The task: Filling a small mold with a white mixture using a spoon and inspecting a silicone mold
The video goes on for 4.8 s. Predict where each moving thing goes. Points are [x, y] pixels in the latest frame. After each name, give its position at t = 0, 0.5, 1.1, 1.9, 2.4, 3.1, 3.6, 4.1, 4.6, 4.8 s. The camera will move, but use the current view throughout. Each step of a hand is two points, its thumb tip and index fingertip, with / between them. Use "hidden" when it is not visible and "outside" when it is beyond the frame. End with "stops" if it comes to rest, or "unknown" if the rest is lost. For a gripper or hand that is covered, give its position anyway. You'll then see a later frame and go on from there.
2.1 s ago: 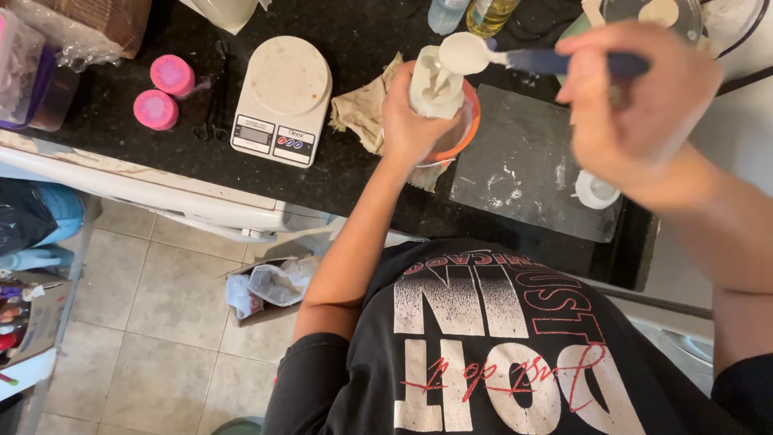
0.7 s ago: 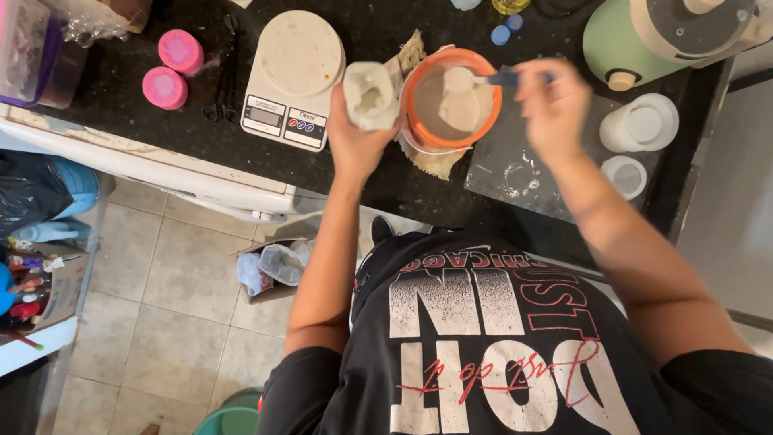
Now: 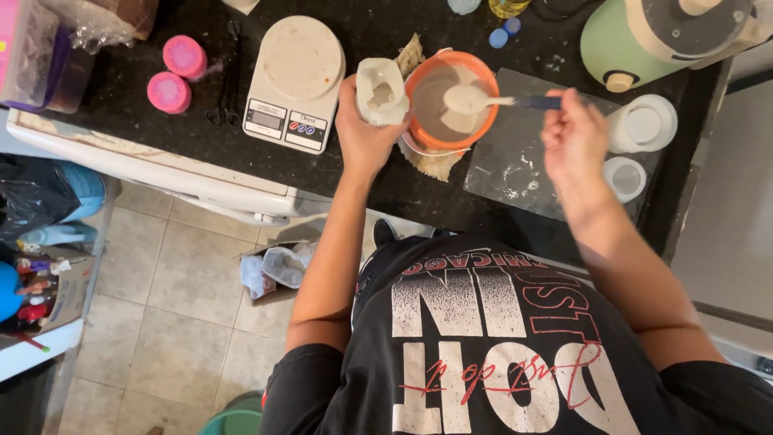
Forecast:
translucent white silicone mold: [382, 92] [430, 71] [357, 111] [367, 120] [376, 111] [388, 81] [401, 69] [437, 65] stops
spoon with blue handle: [512, 101] [619, 3] [475, 99] [466, 114] [480, 87] [496, 105] [563, 54] [550, 13] [504, 30] [495, 45]
left hand: [409, 110]/[372, 82] [449, 101]/[420, 60] [386, 123]/[352, 99] [397, 128]/[362, 110] [403, 129]/[369, 104] [413, 101]/[382, 73] [423, 95]/[394, 60] [460, 88]/[431, 53] stops
right hand: [568, 90]/[554, 97] outside/[736, 27] [485, 101]/[481, 95] [465, 115]/[464, 114] [496, 84]/[491, 83] [542, 89]/[529, 96] [649, 23]/[620, 36] outside [531, 8]/[524, 27] [525, 22]/[523, 35]

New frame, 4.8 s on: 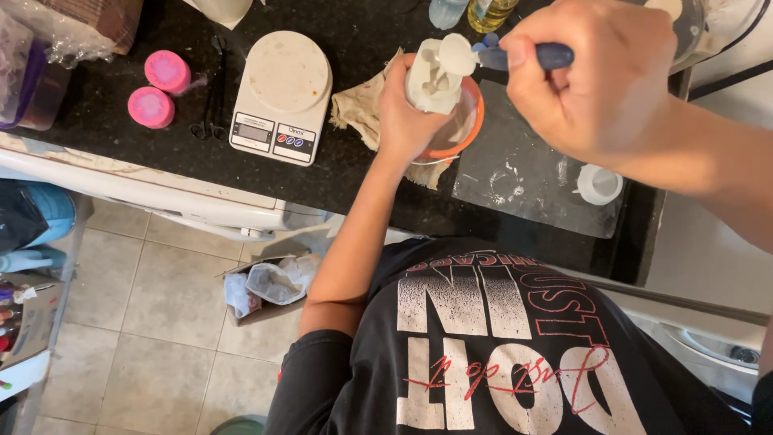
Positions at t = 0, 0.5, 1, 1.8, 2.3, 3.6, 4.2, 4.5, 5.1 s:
translucent white silicone mold: [432, 80] [422, 82] [384, 140] [366, 173] [363, 180] [538, 88] [500, 78] [507, 87] [477, 100]
spoon with blue handle: [493, 56] [520, 34] [489, 98] [460, 114] [460, 114] hidden hidden hidden hidden
left hand: [456, 98]/[426, 67] [447, 99]/[416, 68] [410, 145]/[375, 124] [388, 167]/[358, 161] [384, 165]/[351, 163] [451, 147]/[473, 136] [443, 148]/[458, 138] [446, 154]/[465, 140] [464, 205]/[409, 151]
right hand: [524, 34]/[521, 45] outside/[623, 35] [530, 81]/[528, 84] [522, 177]/[532, 157] [507, 186]/[512, 167] [562, 100]/[511, 100] [553, 115]/[506, 104] [562, 111]/[515, 121] [500, 161]/[494, 92]

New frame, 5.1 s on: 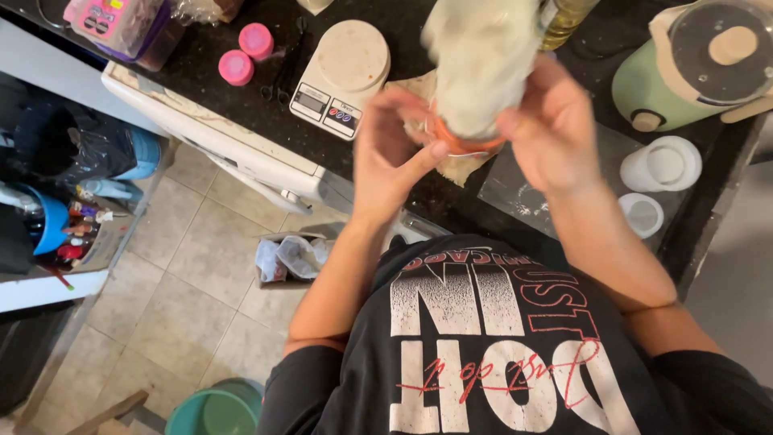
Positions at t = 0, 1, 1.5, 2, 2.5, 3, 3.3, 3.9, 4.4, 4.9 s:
translucent white silicone mold: [483, 63] [385, 134] [382, 125] [396, 85] [458, 66] [473, 63] [472, 57] [466, 51] [456, 59] [388, 127]
spoon with blue handle: hidden [489, 87] [493, 118] [534, 99] [576, 37] [547, 7] [514, 27] [497, 35] [541, 39] [483, 103]
left hand: [449, 149]/[412, 94] [407, 140]/[389, 116] [411, 133]/[387, 104] [413, 100]/[398, 61] [460, 89]/[451, 42] [482, 84]/[476, 38] [490, 78]/[476, 32] [488, 76]/[470, 30] [462, 85]/[450, 35] [408, 133]/[389, 110]
right hand: [494, 121]/[502, 61] [506, 102]/[502, 98] [537, 127]/[525, 125] [594, 114]/[578, 112] [674, 40]/[648, 54] [663, 12]/[642, 23] [583, 76]/[570, 66] [569, 86]/[550, 84] [609, 63]/[597, 62] [521, 118]/[525, 111]

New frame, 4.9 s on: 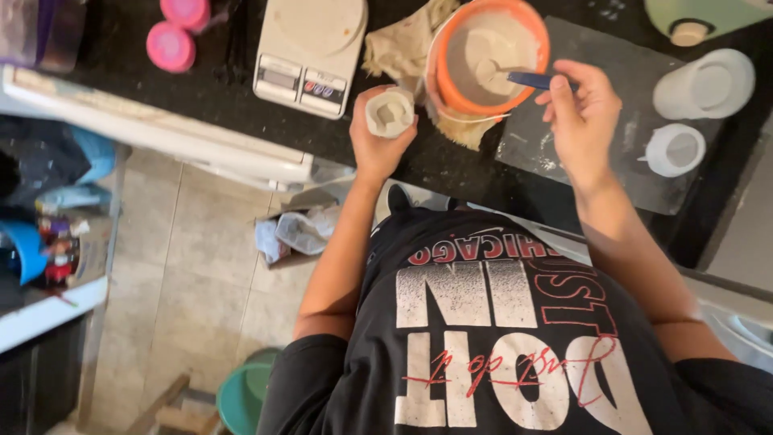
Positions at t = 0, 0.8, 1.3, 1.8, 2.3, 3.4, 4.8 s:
translucent white silicone mold: [389, 114] [414, 144] [434, 154] [453, 149] [447, 146] [457, 149] [452, 153]
left hand: [415, 117]/[387, 92] [458, 157]/[420, 116] [469, 172]/[432, 123] [465, 142]/[444, 108] [466, 153]/[461, 117] [515, 167]/[457, 117] [484, 176]/[455, 122]
right hand: [556, 78]/[559, 66] [523, 155]/[524, 145] [499, 174]/[485, 130] [523, 187]/[498, 161] [580, 80]/[539, 35] [529, 177]/[504, 132] [627, 84]/[611, 57]

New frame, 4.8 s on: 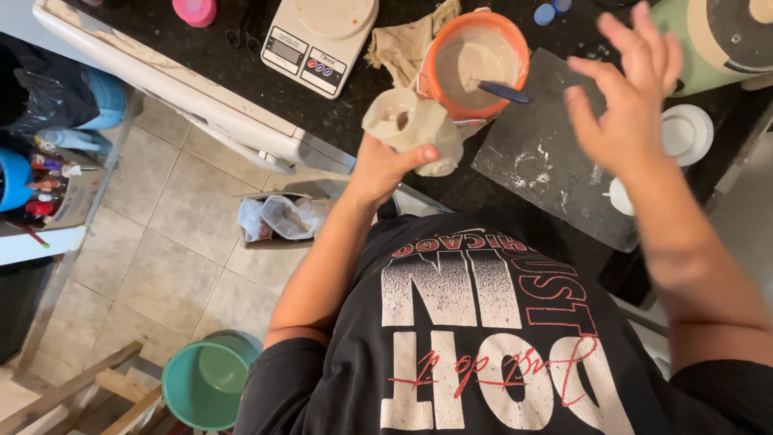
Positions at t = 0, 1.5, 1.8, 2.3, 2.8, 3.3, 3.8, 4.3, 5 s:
translucent white silicone mold: [413, 129] [405, 126] [404, 130] [383, 138] [350, 125] [370, 118] [351, 95] [392, 49] [467, 12]
spoon with blue handle: [490, 88] [490, 88] [490, 88] [490, 88] [490, 88] [488, 84] [499, 64] [508, 86] outside
left hand: [436, 152]/[421, 104] [443, 149]/[409, 111] [442, 151]/[408, 114] [424, 157]/[382, 117] [391, 142]/[356, 106] [397, 129]/[370, 92] [379, 103]/[355, 70] [416, 66]/[396, 18] [469, 44]/outside
right hand: [574, 95]/[565, 71] [571, 89]/[539, 45] [565, 92]/[518, 53] [482, 103]/[504, 62] [498, 89]/[507, 81] [499, 100]/[514, 79] [510, 73]/[506, 65] [564, 82]/[543, 86] outside

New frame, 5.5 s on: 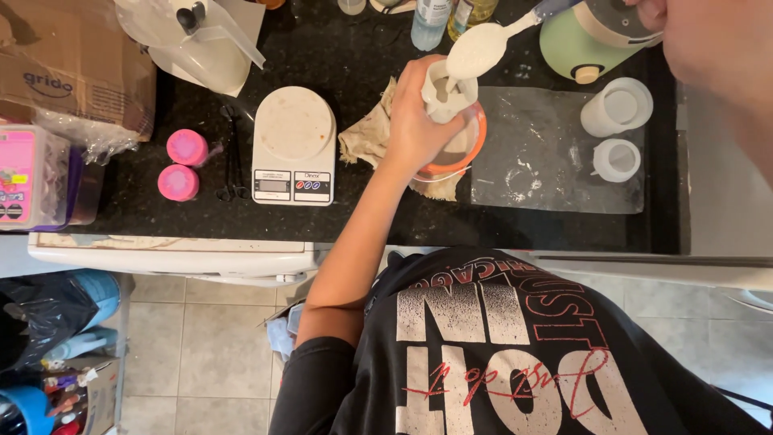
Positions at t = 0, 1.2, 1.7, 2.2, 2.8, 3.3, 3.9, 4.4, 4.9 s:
translucent white silicone mold: [448, 89] [439, 102] [391, 114] [379, 122] [389, 104] [437, 105] [433, 102] [426, 106] [374, 181]
spoon with blue handle: [537, 14] [533, 51] [523, 66] [467, 137] [523, 80] [512, 87] [488, 101] [504, 63] [486, 115]
left hand: [469, 109]/[453, 68] [464, 116]/[439, 73] [407, 135]/[385, 90] [397, 137]/[374, 98] [406, 124]/[382, 83] [455, 120]/[437, 82] [456, 117]/[432, 77] [442, 122]/[420, 83] [403, 180]/[369, 168]
right hand: [674, 14]/[639, 4] outside/[606, 22] [591, 37]/[590, 50] [484, 115]/[477, 121] [592, 53]/[570, 62] unknown

